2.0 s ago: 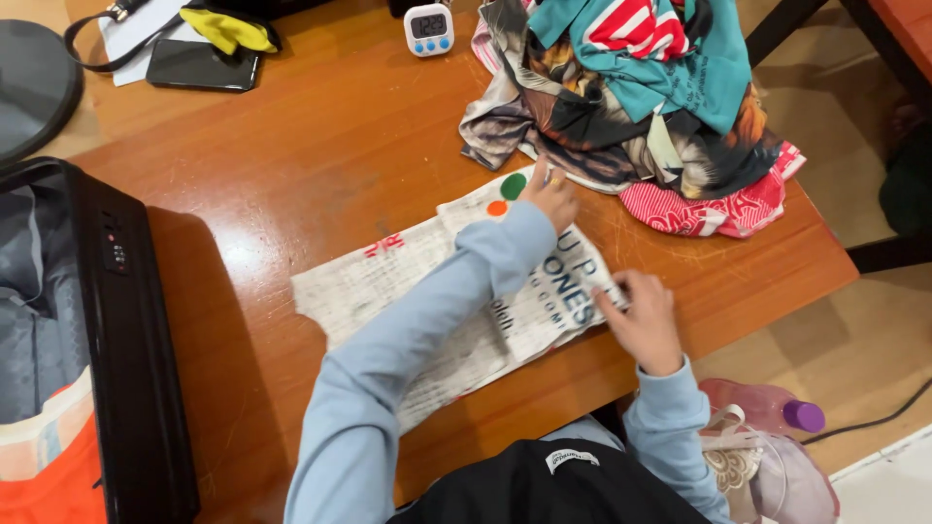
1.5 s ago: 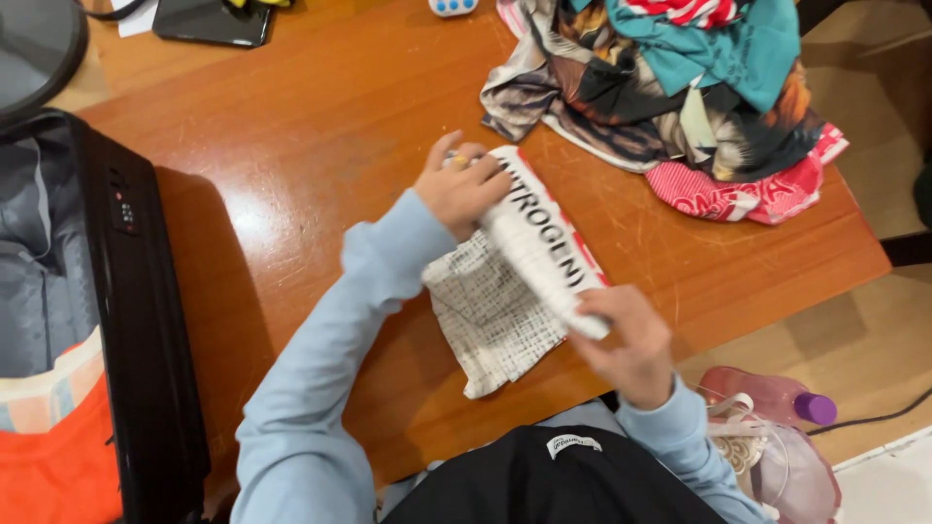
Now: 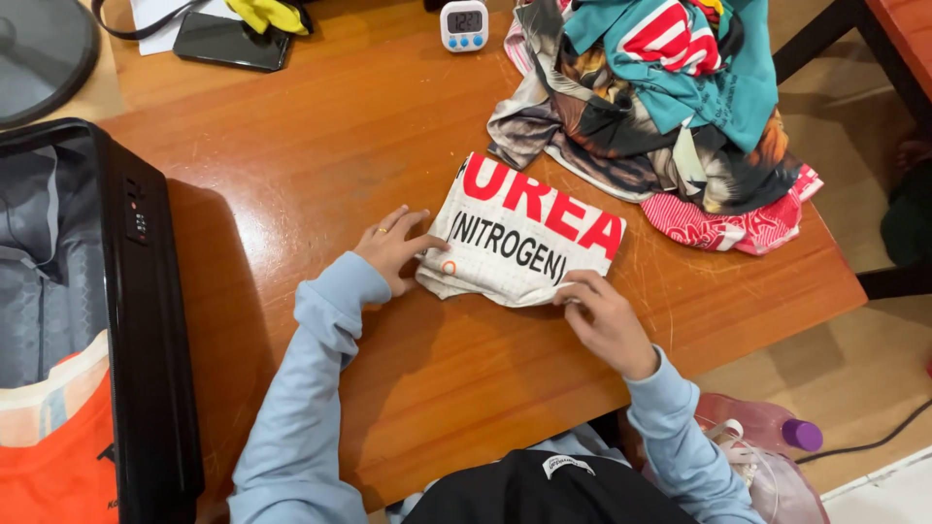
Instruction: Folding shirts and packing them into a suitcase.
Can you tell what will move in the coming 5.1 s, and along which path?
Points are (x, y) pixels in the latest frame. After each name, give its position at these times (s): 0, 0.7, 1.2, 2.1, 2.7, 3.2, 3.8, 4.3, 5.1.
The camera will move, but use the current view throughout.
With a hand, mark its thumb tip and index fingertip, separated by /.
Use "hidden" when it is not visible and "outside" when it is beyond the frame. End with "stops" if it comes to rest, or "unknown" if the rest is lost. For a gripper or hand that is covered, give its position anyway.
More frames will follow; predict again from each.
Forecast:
white shirt with red lettering: (520, 236) (604, 317) (547, 236) (552, 215) (553, 217) (367, 156) (296, 156) (288, 175) (288, 175)
teal DONGO T-shirt: (684, 61) (684, 61) (684, 61) (684, 61) (684, 61) (684, 61) (692, 55) (715, 48) (643, 116)
left hand: (412, 282)/(444, 246) (478, 255)/(482, 247) (469, 208)/(448, 205) (446, 207)/(436, 190) (549, 301)/(547, 231) (393, 195)/(364, 147) (321, 154)/(276, 140) (473, 242)/(448, 176) (520, 228)/(518, 187)
right hand: (566, 308)/(558, 300) (664, 230)/(660, 218) (605, 198)/(613, 183) (605, 177)/(626, 154) (584, 200)/(613, 153) (622, 191)/(627, 159) (698, 121)/(725, 105) (677, 165)/(659, 162) (703, 63)/(697, 74)

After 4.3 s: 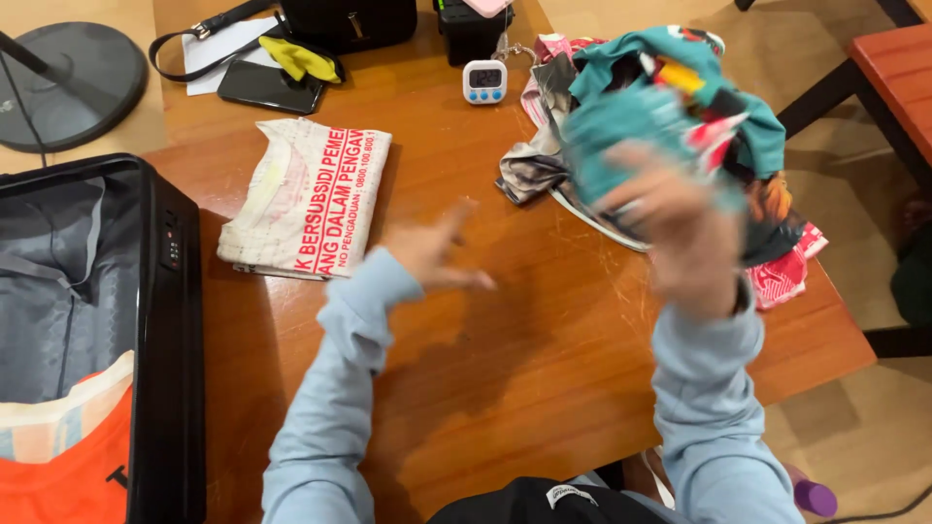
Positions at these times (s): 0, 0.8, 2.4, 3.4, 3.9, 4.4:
teal DONGO T-shirt: (673, 124) (638, 163) (530, 173) (516, 167) (540, 243) (500, 241)
left hand: (476, 275)/(454, 211) (523, 262)/(522, 223) (216, 164)/(209, 154) (265, 211)/(241, 182) (147, 335)/(101, 333) (231, 186)/(192, 160)
right hand: (666, 210)/(648, 207) (699, 112)/(694, 122) unknown

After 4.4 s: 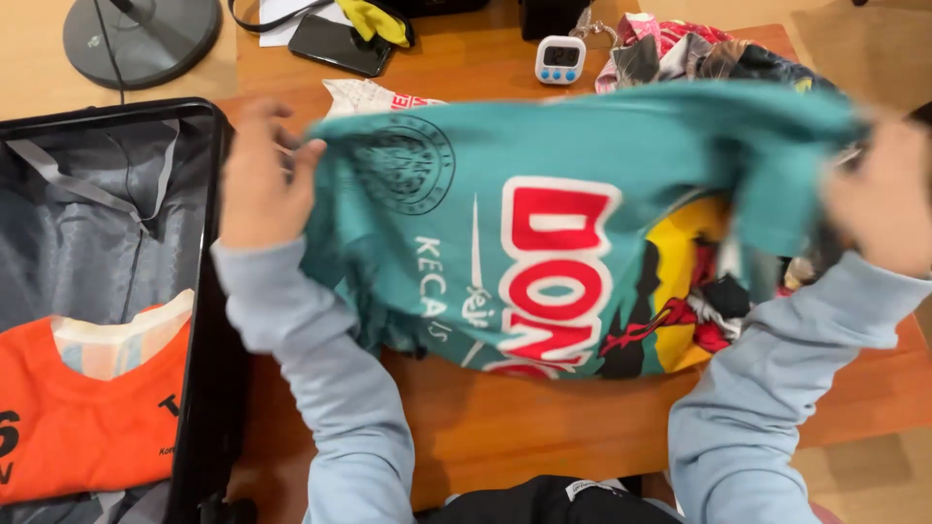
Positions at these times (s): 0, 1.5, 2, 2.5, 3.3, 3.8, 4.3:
teal DONGO T-shirt: (568, 233) (602, 191) (590, 80) (536, 291) (725, 330) (753, 199) (606, 211)
left hand: (317, 144)/(286, 114) (237, 134)/(208, 130) outside (318, 418)/(353, 366) (576, 294)/(612, 228) (533, 83)/(543, 59) (417, 311)/(395, 246)

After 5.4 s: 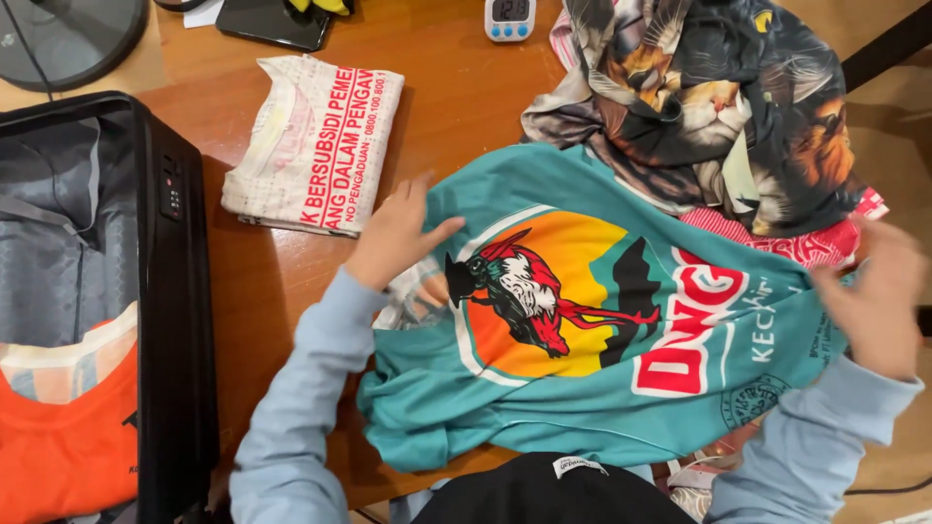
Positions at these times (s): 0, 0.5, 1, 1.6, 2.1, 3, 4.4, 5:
teal DONGO T-shirt: (597, 313) (614, 245) (566, 226) (504, 201) (495, 196) (511, 232) (518, 228) (510, 232)
left hand: (456, 226)/(429, 182) (400, 72)/(390, 36) unknown
right hand: (826, 277)/(860, 234) (869, 185)/(862, 165) unknown

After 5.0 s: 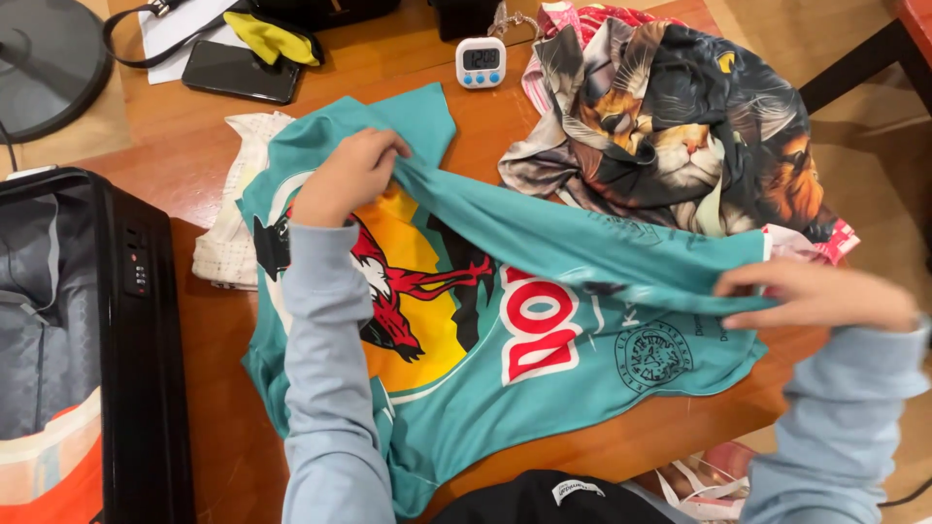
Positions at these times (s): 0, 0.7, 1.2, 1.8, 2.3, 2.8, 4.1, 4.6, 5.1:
teal DONGO T-shirt: (495, 291) (501, 294) (518, 302) (514, 284) (512, 299) (513, 293) hidden hidden (538, 241)
left hand: (397, 146)/(403, 144) (278, 92)/(301, 89) (89, 135)/(122, 84) (130, 60)/(184, 120) (337, 160)/(304, 133) (378, 155)/(377, 142) unknown
right hand: (733, 330)/(723, 307) (682, 317)/(684, 300) outside (905, 89)/(901, 72) (698, 142)/(708, 98) (719, 113)/(729, 110) unknown

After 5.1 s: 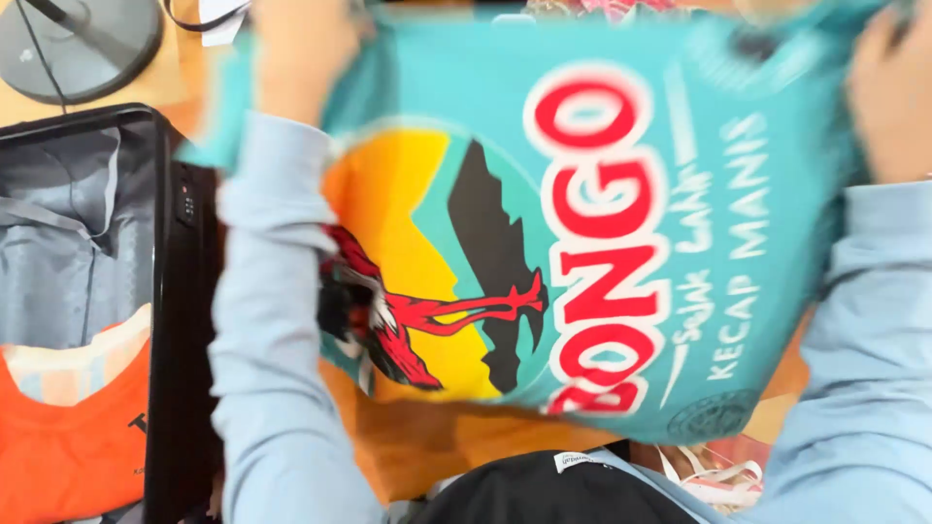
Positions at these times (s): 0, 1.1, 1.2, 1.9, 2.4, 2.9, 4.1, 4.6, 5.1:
teal DONGO T-shirt: (561, 240) (543, 275) (542, 265) (527, 280) (548, 277) (561, 291) (543, 293) (538, 291) (543, 300)
right hand: (855, 58)/(857, 53) (697, 122)/(730, 87) (708, 124)/(746, 85) (697, 328)/(734, 276) (779, 389)/(813, 401) (890, 394)/(894, 386) (854, 391)/(843, 382) (824, 413)/(850, 386) (872, 392)/(889, 353)

